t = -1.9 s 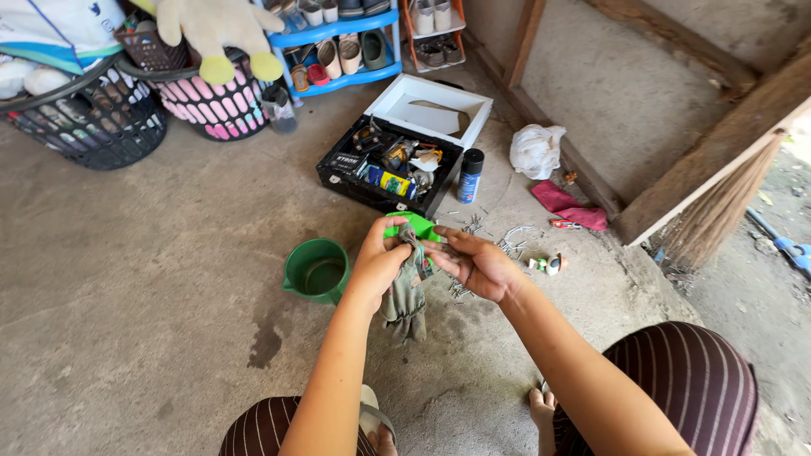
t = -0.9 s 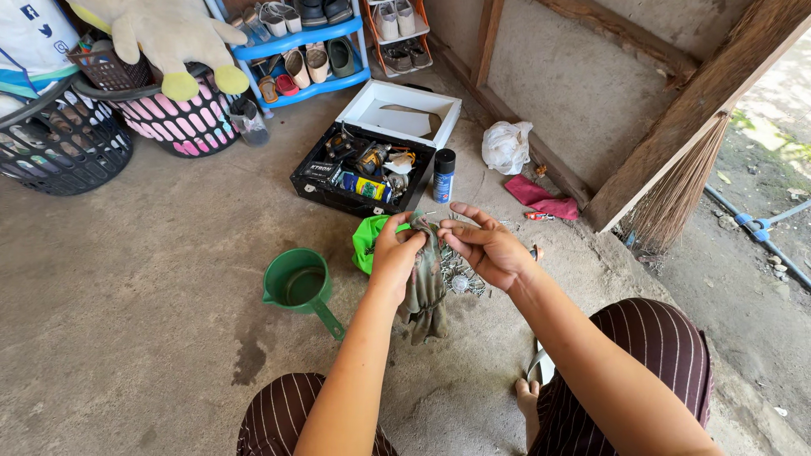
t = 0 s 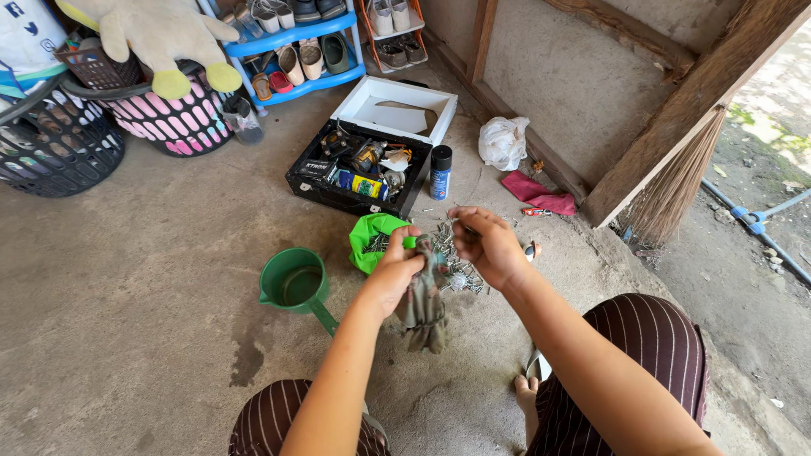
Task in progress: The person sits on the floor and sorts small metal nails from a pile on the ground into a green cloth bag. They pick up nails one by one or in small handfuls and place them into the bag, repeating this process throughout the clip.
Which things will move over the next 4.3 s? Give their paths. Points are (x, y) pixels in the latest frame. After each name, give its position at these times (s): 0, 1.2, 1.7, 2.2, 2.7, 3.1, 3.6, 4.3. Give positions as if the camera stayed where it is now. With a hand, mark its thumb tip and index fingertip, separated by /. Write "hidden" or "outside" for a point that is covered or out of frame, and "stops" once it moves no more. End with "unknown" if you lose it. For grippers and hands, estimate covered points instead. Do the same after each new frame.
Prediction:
grey-green cloth rag: (423, 299) (402, 298) (416, 306) (420, 298) (425, 304) (404, 300) (376, 310) (365, 297)
small bunch of metal nails: (464, 231) (447, 235) (434, 249) (438, 243) (440, 244) (437, 247) (422, 237) (414, 236)
left hand: (424, 260)/(419, 235) (401, 252)/(395, 241) (419, 260)/(412, 245) (421, 253)/(414, 241) (423, 256)/(416, 236) (408, 255)/(399, 242) (364, 265)/(356, 253) (360, 254)/(350, 243)
right hand: (463, 212)/(450, 212) (445, 243)/(440, 238) (433, 258)/(427, 254) (441, 248)/(437, 248) (437, 255)/(438, 256) (437, 254)/(432, 253) (418, 240)/(424, 250) (423, 232)/(412, 228)

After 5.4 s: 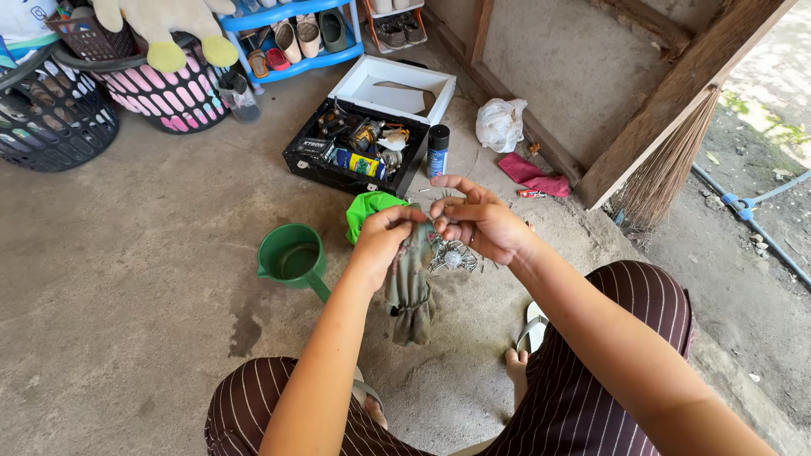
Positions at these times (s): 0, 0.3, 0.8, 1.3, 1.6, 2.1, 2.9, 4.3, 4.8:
grey-green cloth rag: (411, 279) (420, 263) (416, 274) (420, 267) (420, 264) (424, 265) (414, 266) (408, 277) (400, 270)
small bunch of metal nails: (438, 219) (437, 215) (432, 214) (432, 216) (445, 212) (441, 209) (430, 212) (443, 204) (417, 211)
left hand: (412, 224)/(423, 216) (420, 218)/(418, 189) (424, 223)/(416, 191) (427, 226)/(418, 184) (409, 213)/(400, 193) (430, 223)/(421, 200) (419, 222)/(408, 204) (413, 222)/(402, 209) (408, 226)/(398, 213)
right hand: (447, 210)/(433, 183) (445, 209)/(429, 182) (442, 215)/(427, 201) (443, 212)/(435, 201) (453, 205)/(451, 196) (447, 208)/(441, 200) (430, 220)/(426, 215) (442, 213)/(442, 212) (418, 211)/(424, 215)

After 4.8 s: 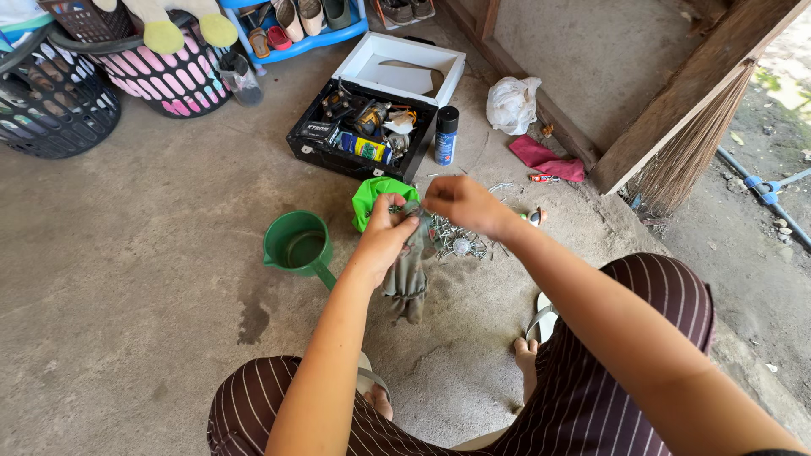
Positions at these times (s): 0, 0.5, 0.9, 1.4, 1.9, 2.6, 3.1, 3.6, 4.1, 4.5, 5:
grey-green cloth rag: (407, 266) (368, 260) (375, 250) (374, 260) (422, 255) (414, 251) (409, 260) (413, 261) (398, 261) (408, 265) (396, 266)
left hand: (414, 220)/(405, 206) (374, 211)/(361, 198) (368, 207)/(356, 197) (376, 210)/(364, 190) (397, 195)/(390, 180) (416, 205)/(406, 181) (409, 205)/(399, 187) (410, 210)/(399, 184) (408, 223)/(398, 200) (417, 229)/(409, 211) (411, 225)/(399, 210)
right hand: (425, 204)/(431, 209) (424, 198)/(430, 210) (422, 202)/(411, 199) (421, 191)/(404, 179) (417, 189)/(413, 137) (421, 196)/(407, 140) (431, 196)/(428, 192) (433, 210)/(429, 205) (427, 220)/(424, 217) (429, 226)/(427, 220) (428, 227)/(423, 222)

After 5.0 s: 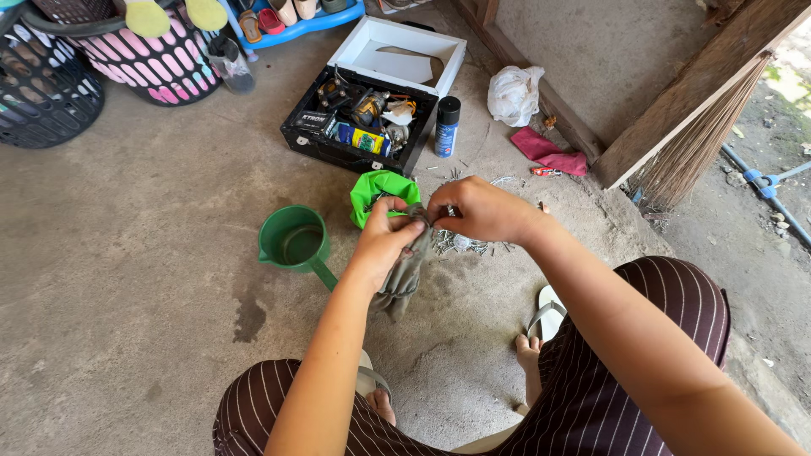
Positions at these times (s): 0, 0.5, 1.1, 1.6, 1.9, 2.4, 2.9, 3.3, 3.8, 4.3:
grey-green cloth rag: (403, 266) (416, 274) (416, 261) (377, 274) (365, 254) (382, 256) (420, 254) (412, 280) (416, 263) (420, 271)
small bunch of metal nails: (450, 212) (466, 201) (449, 201) (445, 208) (428, 183) hidden hidden hidden hidden hidden
left hand: (419, 223)/(406, 208) (417, 220)/(401, 206) (420, 220)/(405, 209) (380, 219)/(362, 208) (367, 216)/(351, 206) (378, 202)/(361, 195) (409, 198)/(390, 193) (427, 214)/(407, 198) (430, 220)/(415, 201) (428, 220)/(415, 206)
right hand: (440, 227)/(434, 222) (456, 222)/(454, 216) (429, 216)/(435, 211) (437, 210)/(447, 220) (425, 174)/(431, 191) (438, 158)/(421, 153) (425, 194)/(415, 144) (422, 205)/(400, 161) (442, 216)/(432, 205) (441, 222)/(440, 210)

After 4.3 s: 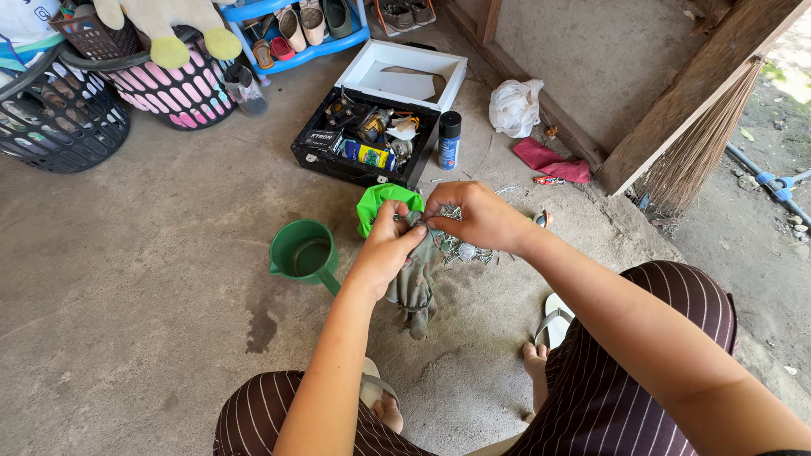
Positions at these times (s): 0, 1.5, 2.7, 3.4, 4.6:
grey-green cloth rag: (416, 276) (406, 271) (418, 227) (409, 233) (389, 240)
small translucent white cap: (466, 251) (466, 251) (462, 254) (522, 206) (515, 204)
left hand: (422, 228)/(410, 214) (417, 233)/(402, 219) (415, 215)/(403, 209) (395, 223)/(383, 220) (381, 228)/(371, 226)
right hand: (432, 228)/(431, 216) (428, 201)/(427, 198) (462, 258)/(457, 249) (518, 210)/(526, 200) (463, 231)/(462, 233)

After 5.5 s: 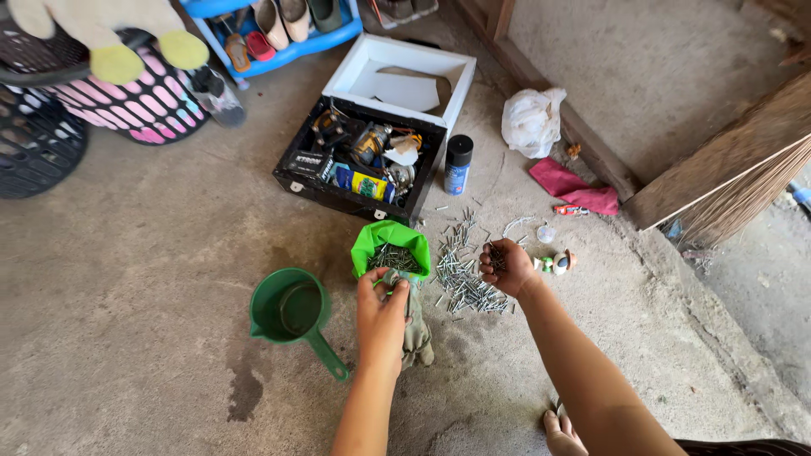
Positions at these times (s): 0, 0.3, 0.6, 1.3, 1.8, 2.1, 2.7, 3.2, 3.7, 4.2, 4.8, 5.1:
grey-green cloth rag: (413, 323) (412, 319) (421, 312) (457, 371) (448, 354) (468, 397) (444, 372) (452, 411) (447, 405) (437, 399) (437, 405) (436, 390)
handful of metal nails: (495, 258) (507, 267) (510, 355) outside outside outside outside outside outside outside outside outside
left hand: (403, 283)/(389, 272) (393, 271)/(391, 267) (368, 271)/(375, 258) (392, 280)/(412, 278) (403, 300)/(426, 298) (409, 316)/(426, 307) (427, 308)/(437, 303) (396, 326)/(423, 318) (440, 332)/(452, 322) (420, 321)/(436, 325) (411, 319)/(430, 320) (393, 319)/(423, 311)
right hand: (493, 241)/(489, 250) (489, 230)/(481, 240) (465, 268)/(459, 282) (484, 320)/(478, 320) (452, 340)/(467, 336) (461, 330)/(474, 332) (473, 334)/(496, 342) (468, 348)/(452, 340) (458, 330)/(444, 326) (450, 337)/(449, 334) (461, 311)/(457, 309) (441, 336)/(435, 323)

